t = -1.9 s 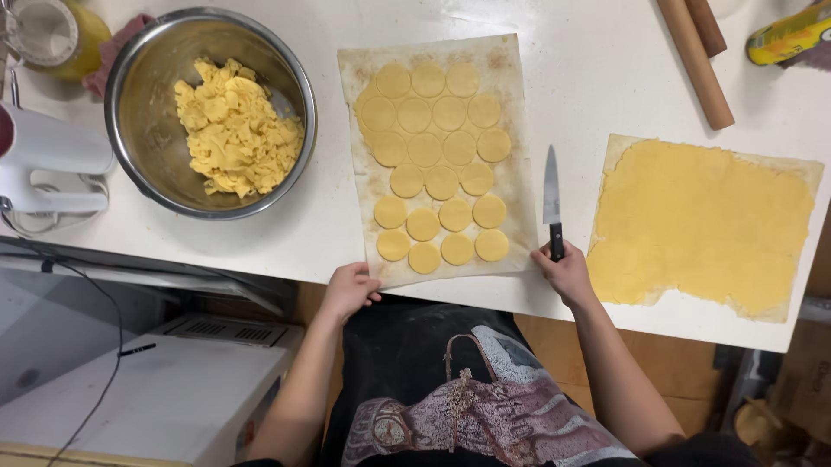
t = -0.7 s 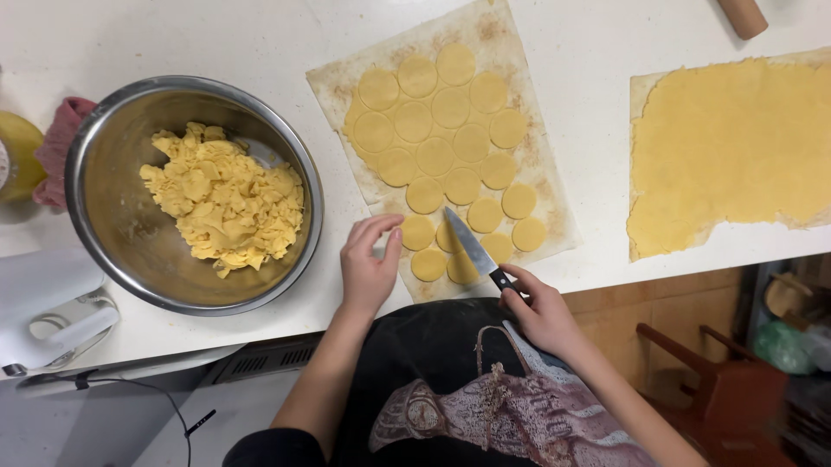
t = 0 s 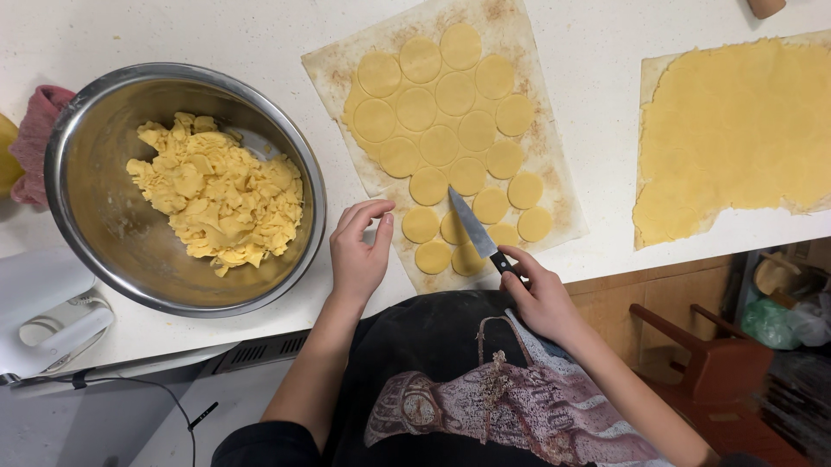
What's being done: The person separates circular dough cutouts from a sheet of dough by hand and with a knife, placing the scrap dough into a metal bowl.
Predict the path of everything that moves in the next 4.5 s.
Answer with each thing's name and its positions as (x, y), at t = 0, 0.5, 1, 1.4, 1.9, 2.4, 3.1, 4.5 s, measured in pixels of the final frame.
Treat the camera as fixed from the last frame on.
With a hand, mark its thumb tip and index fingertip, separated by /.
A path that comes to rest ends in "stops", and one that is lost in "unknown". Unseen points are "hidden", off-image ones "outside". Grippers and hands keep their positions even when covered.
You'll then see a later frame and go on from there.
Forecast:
left hand: (389, 216)/(390, 205) (389, 217)/(389, 207) (391, 219)/(392, 208) (392, 220)/(393, 209) (392, 219)/(393, 208) (394, 220)/(395, 209) (396, 221)/(396, 210) (296, 206)/(264, 174)

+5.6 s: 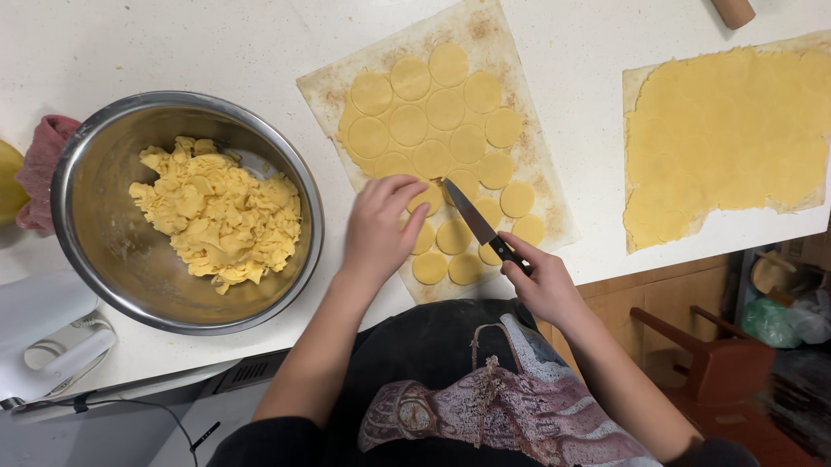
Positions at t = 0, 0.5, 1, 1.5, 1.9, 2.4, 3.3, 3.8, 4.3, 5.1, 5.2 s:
kitchen knife with black handle: (487, 233) (489, 237) (510, 231) (524, 235) (520, 235) (516, 231) (512, 228) (509, 223) (505, 222) (493, 222) (488, 230)
left hand: (425, 208)/(422, 190) (434, 186)/(447, 178) (360, 181)/(356, 178) (261, 207)/(262, 201) (271, 199)/(269, 190) (283, 197)/(277, 187) (289, 199)/(285, 190) (291, 201)/(287, 192) (425, 201)/(424, 187) (435, 191)/(436, 170) (437, 194)/(426, 173)
right hand: (504, 267)/(501, 234) (507, 268)/(502, 237) (529, 268)/(524, 233) (549, 264)/(543, 238) (539, 263)/(536, 237) (535, 260)/(533, 233) (531, 258)/(529, 231) (526, 253)/(525, 227) (522, 250)/(519, 224) (516, 256)/(511, 225) (514, 264)/(508, 233)

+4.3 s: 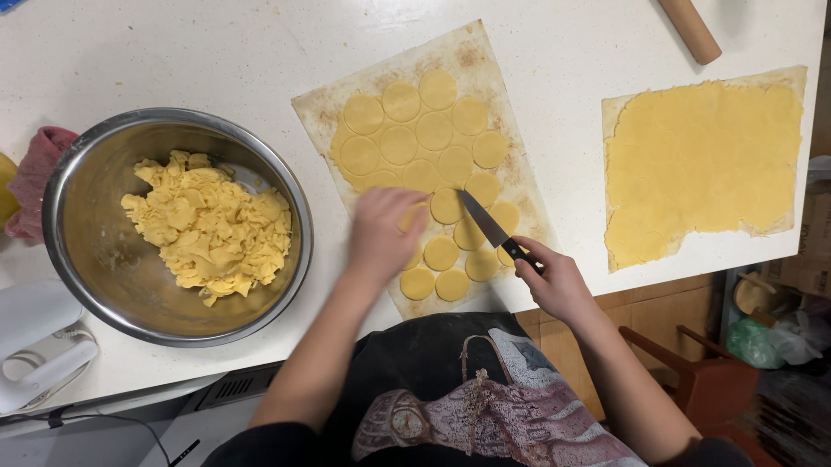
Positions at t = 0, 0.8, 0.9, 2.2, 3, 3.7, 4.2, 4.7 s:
kitchen knife with black handle: (500, 236) (489, 236) (484, 243) (510, 225) (505, 238) (559, 213) (528, 296) (554, 272)
left hand: (423, 214)/(423, 201) (433, 205)/(434, 185) (435, 208)/(425, 187) (290, 216)/(281, 210) (407, 225)/(396, 202) (294, 232)/(273, 214) (480, 279)/(490, 243) (485, 282)/(489, 263)
right hand: (517, 264)/(514, 239) (511, 270)/(506, 239) (509, 277)/(503, 246) (537, 246)/(531, 232) (537, 260)/(526, 244) (585, 245)/(579, 217) (586, 383)/(534, 317) (553, 271)/(539, 264)

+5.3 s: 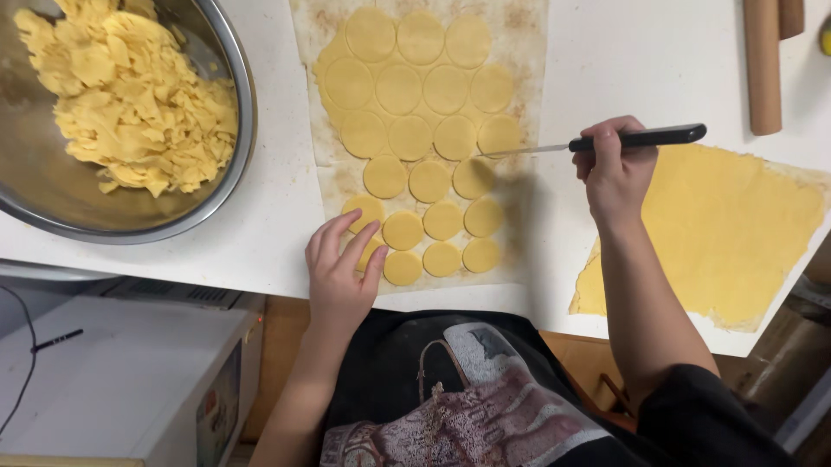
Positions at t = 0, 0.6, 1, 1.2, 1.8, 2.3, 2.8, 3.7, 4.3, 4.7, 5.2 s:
kitchen knife with black handle: (587, 144) (575, 151) (574, 155) (576, 155) (571, 157) (588, 195) (593, 214) (487, 223) (481, 215) (479, 213) (485, 215)
left hand: (384, 249)/(375, 225) (388, 244)/(380, 221) (389, 245)/(382, 221) (391, 247)/(384, 223) (392, 247)/(383, 224) (431, 222)/(425, 199) (368, 235)/(377, 226) (165, 148)/(158, 158) (205, 150)/(194, 152) (201, 145)/(193, 145) (206, 144)/(199, 144)
right hand: (603, 125)/(590, 140) (592, 129)/(580, 145) (589, 133)/(577, 149) (592, 135)/(582, 151) (586, 138)/(575, 152) (626, 176)/(605, 188) (636, 203)/(609, 211) (510, 218)/(500, 217) (498, 212)/(490, 212) (500, 208)/(487, 208) (508, 209)/(495, 212)

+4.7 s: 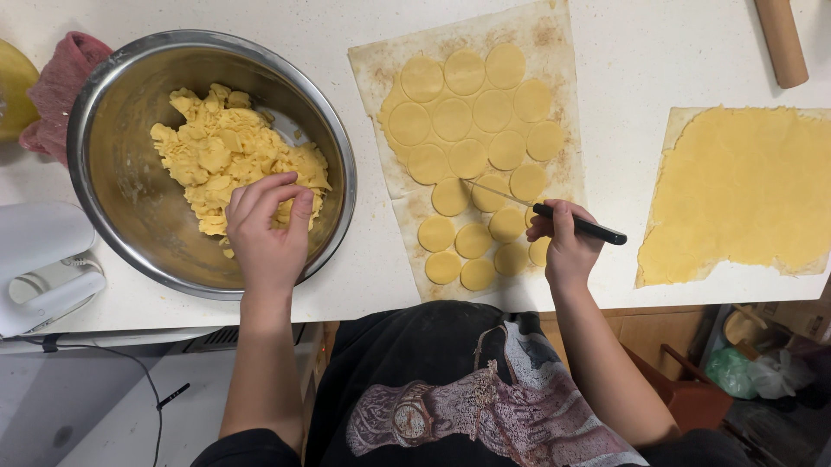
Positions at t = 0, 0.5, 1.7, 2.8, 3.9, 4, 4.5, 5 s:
kitchen knife with black handle: (541, 210) (548, 212) (534, 211) (525, 215) (537, 222) (547, 229) (561, 253) (535, 225)
left hand: (310, 190)/(302, 191) (314, 189)/(306, 190) (321, 189)/(314, 189) (441, 200)/(439, 182) (458, 196)/(457, 178) (457, 199)/(459, 184) (444, 226)/(441, 217) (273, 202)/(268, 170)
right hand: (562, 203)/(548, 205) (570, 203)/(556, 208) (558, 206)/(542, 205) (546, 212)/(533, 210) (557, 223)/(548, 216) (569, 228)/(559, 220) (589, 257)/(574, 244) (550, 227)/(544, 219)

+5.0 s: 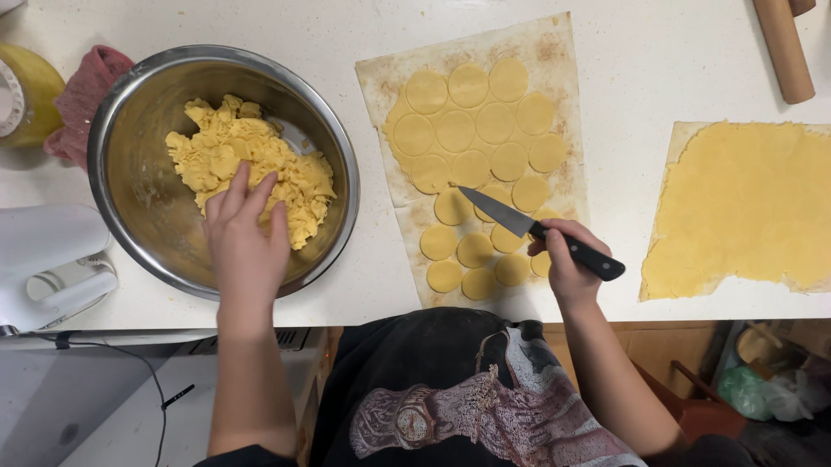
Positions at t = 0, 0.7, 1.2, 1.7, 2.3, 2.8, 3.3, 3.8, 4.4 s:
left hand: (279, 204)/(275, 173) (432, 192)/(427, 182) (434, 189)/(430, 187) (333, 190)/(324, 176) (452, 190)/(454, 177) (451, 181)/(450, 178) (359, 171)/(357, 162) (440, 217)/(435, 206) (439, 205)/(435, 202)
right hand: (551, 232)/(545, 224) (542, 232)/(536, 225) (541, 231)/(534, 224) (533, 227)/(527, 223) (549, 237)/(542, 231) (559, 235)/(552, 228) (558, 238)/(550, 230) (548, 242)/(541, 235) (552, 241)/(544, 234)

